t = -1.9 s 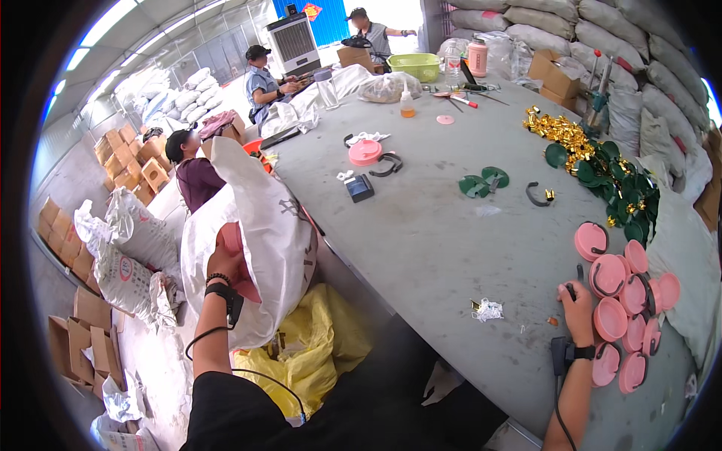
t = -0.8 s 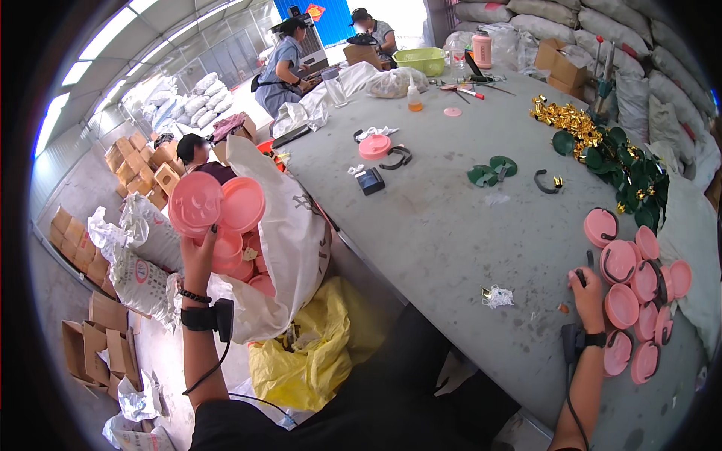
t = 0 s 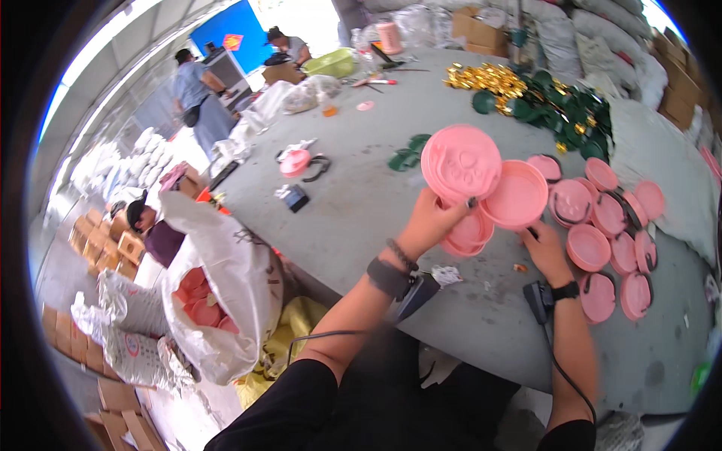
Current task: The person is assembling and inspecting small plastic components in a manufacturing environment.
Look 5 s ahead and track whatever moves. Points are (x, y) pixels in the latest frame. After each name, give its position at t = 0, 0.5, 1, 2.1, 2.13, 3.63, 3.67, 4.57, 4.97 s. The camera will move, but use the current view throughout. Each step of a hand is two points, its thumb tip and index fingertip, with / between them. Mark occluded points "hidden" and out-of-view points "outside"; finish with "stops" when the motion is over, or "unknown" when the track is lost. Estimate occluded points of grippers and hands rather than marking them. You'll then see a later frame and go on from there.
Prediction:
nested pink plastic lids: (460, 163) (461, 157) (446, 160) (430, 148) stops
round pink plastic lid: hidden (479, 184) (468, 183) (472, 194) (472, 194) (455, 181) (451, 179) (439, 176) (439, 176)
round pink plastic lid: (466, 241) (474, 228) (473, 239) (490, 236) (491, 238) (496, 217) (493, 216) stops
round pink plastic lid: (468, 229) (478, 212) (480, 218) (494, 225) (495, 227) (488, 225) (486, 224) (480, 225) (473, 222)
left hand: (471, 201)/(465, 182) (461, 180)/(471, 191) (465, 184)/(476, 195) (489, 254)/(493, 199) (487, 256)/(492, 201) (490, 213)/(491, 195) (487, 208)/(489, 195) (485, 203)/(489, 185) (467, 183)/(477, 185)
right hand: (520, 229)/(524, 234) (520, 231)/(523, 233) (522, 230)/(525, 231) (521, 236)/(523, 236) (521, 235)/(524, 235) (513, 239)/(521, 221) (514, 237)/(522, 221) (502, 238)/(512, 241) (506, 231)/(509, 229)

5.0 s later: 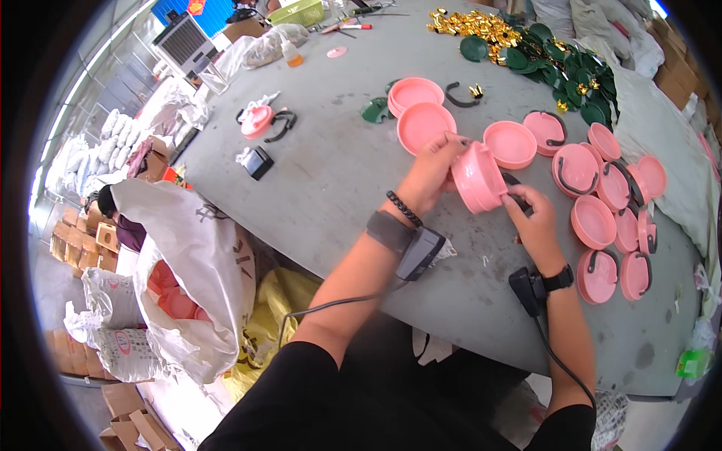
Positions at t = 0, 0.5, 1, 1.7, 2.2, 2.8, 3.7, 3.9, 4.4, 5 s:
round pink plastic lid: (484, 176) (489, 178) (482, 193) (498, 185) (497, 193) (497, 194) (504, 197) stops
round pink plastic lid: (467, 185) (468, 193) (464, 204) (481, 184) (482, 196) (482, 197) (489, 205) stops
left hand: (460, 139)/(471, 141) (468, 150)/(485, 158) (475, 161)/(490, 161) (493, 177)/(492, 148) (491, 180)/(497, 159) (498, 181)/(501, 163) (502, 181)/(506, 162) (505, 183)/(510, 162) (496, 178)/(504, 166) (506, 184)/(509, 167)
right hand: (505, 197)/(508, 194) (514, 196)/(515, 191) (510, 198)/(512, 187) (490, 213)/(509, 206) (487, 223)/(501, 215) (487, 227)/(518, 228) (495, 218)/(514, 215) (497, 216)/(514, 214) (491, 222)/(508, 221) (495, 220)/(512, 221)

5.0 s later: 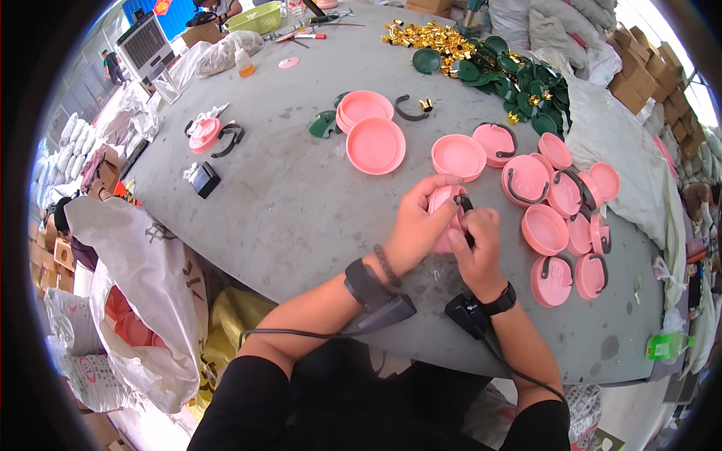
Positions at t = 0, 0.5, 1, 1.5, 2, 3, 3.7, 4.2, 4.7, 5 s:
round pink plastic lid: (438, 216) (436, 218) (436, 219) (437, 219) (437, 219) (436, 219) (434, 213) (434, 216) (432, 202) (433, 205)
right hand: (446, 235)/(463, 235) (447, 233)/(457, 230) (446, 232)/(455, 228) (447, 231)/(459, 230) (449, 230)/(464, 234) (441, 237)/(457, 233) (434, 237)/(455, 232) (436, 242)/(457, 238) (431, 245)/(451, 236) (430, 242)/(450, 231)

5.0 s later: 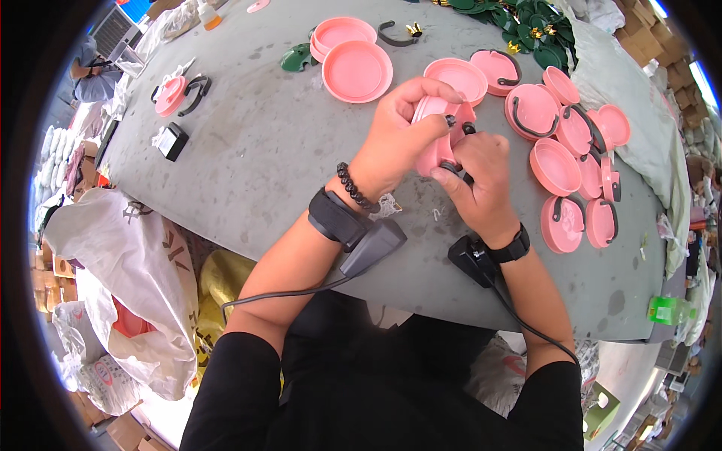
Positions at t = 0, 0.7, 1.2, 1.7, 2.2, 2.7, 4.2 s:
round pink plastic lid: (453, 133) (452, 140) (452, 140) (455, 139) (453, 142) (450, 143) (441, 175)
round pink plastic lid: (429, 133) (426, 142) (434, 147) (436, 154) (431, 154) (429, 156) (411, 179)
curved black plastic handle: (470, 153) (474, 162) (480, 153) (484, 153) (482, 154) (476, 156) (475, 177)
left hand: (446, 120)/(458, 100) (439, 118)/(447, 98) (443, 111)/(448, 101) (446, 124)/(451, 103) (443, 121)/(449, 105) (440, 118)/(446, 105) (448, 125)/(463, 132)
right hand: (427, 177)/(451, 164) (478, 128)/(478, 127) (488, 133)/(485, 121) (491, 132)/(487, 122) (488, 132)/(486, 118) (478, 135)/(475, 123) (437, 174)/(454, 147)

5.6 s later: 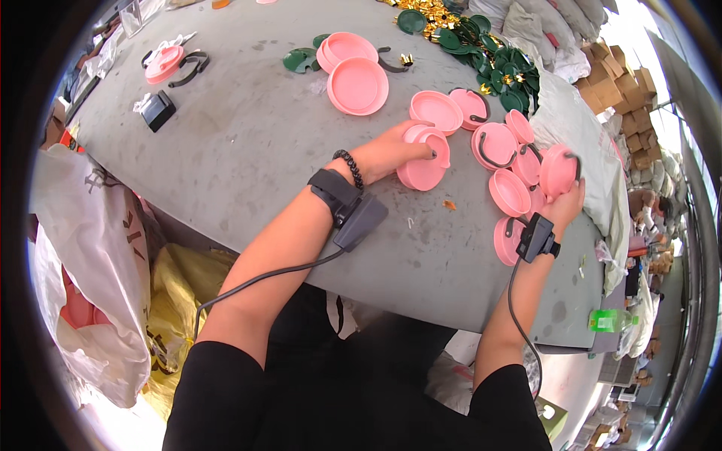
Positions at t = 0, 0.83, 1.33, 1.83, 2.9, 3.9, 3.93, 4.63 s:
round pink plastic lid: (435, 112) (437, 125) (432, 127) (432, 133) (410, 125) (407, 125) (406, 127) (410, 131)
round pink plastic lid: (558, 171) (542, 184) stops
round pink plastic lid: (423, 158) (383, 111) (398, 125) (404, 139) (400, 135) (394, 138) stops
curved black plastic handle: (578, 165) (554, 182) stops
curved black plastic handle: (387, 67) (387, 67) (387, 67) (387, 67) (387, 67) (432, 129) stops
left hand: (435, 155)/(441, 134) (381, 91)/(386, 91) (400, 99)/(412, 103) (410, 105)/(422, 110) (411, 112)/(409, 109) (407, 103)/(417, 106) (407, 104)/(418, 107) (411, 110)/(416, 115)
right hand: (573, 178)/(573, 171) (468, 116)/(457, 111) (467, 114)/(450, 107) (461, 116)/(442, 113) (419, 62)/(413, 56) (433, 153)/(439, 146) (427, 158)/(434, 150) (418, 159)/(419, 140)

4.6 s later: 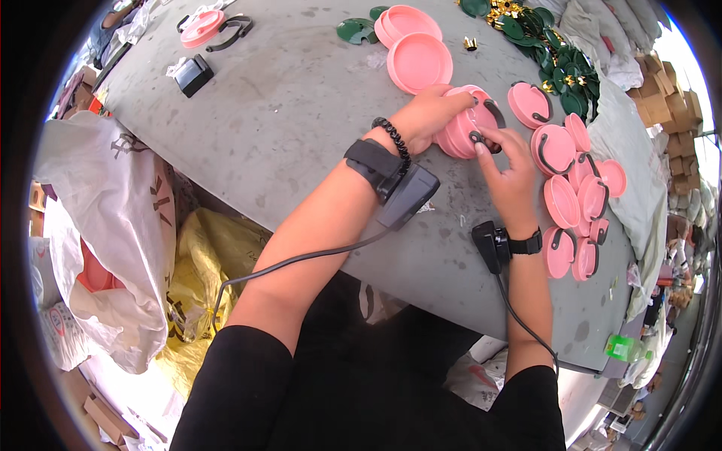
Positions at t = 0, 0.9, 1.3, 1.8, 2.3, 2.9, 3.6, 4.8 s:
round pink plastic lid: (473, 122) (491, 136) (489, 139) (492, 140) (492, 141) (485, 138) (492, 127) (502, 136)
round pink plastic lid: (452, 132) (468, 135) (469, 137) (472, 135) (473, 134) (466, 132) (479, 112) (490, 132)
curved black plastic handle: (498, 127) (506, 165) (510, 167) (513, 170) (511, 171) (505, 168) (513, 157) (524, 148)
left hand: (476, 100)/(478, 104) (487, 127)/(483, 113) (492, 131)/(486, 118) (494, 133)/(487, 121) (496, 133)/(490, 120) (489, 126)/(487, 113) (491, 132)/(482, 110) (504, 158)/(493, 127)
right hand: (477, 153)/(481, 133) (513, 132)/(516, 123) (519, 138)/(519, 128) (522, 141)/(524, 129) (519, 146)/(521, 134) (512, 146)/(517, 131) (510, 157)/(518, 124) (532, 145)/(525, 121)

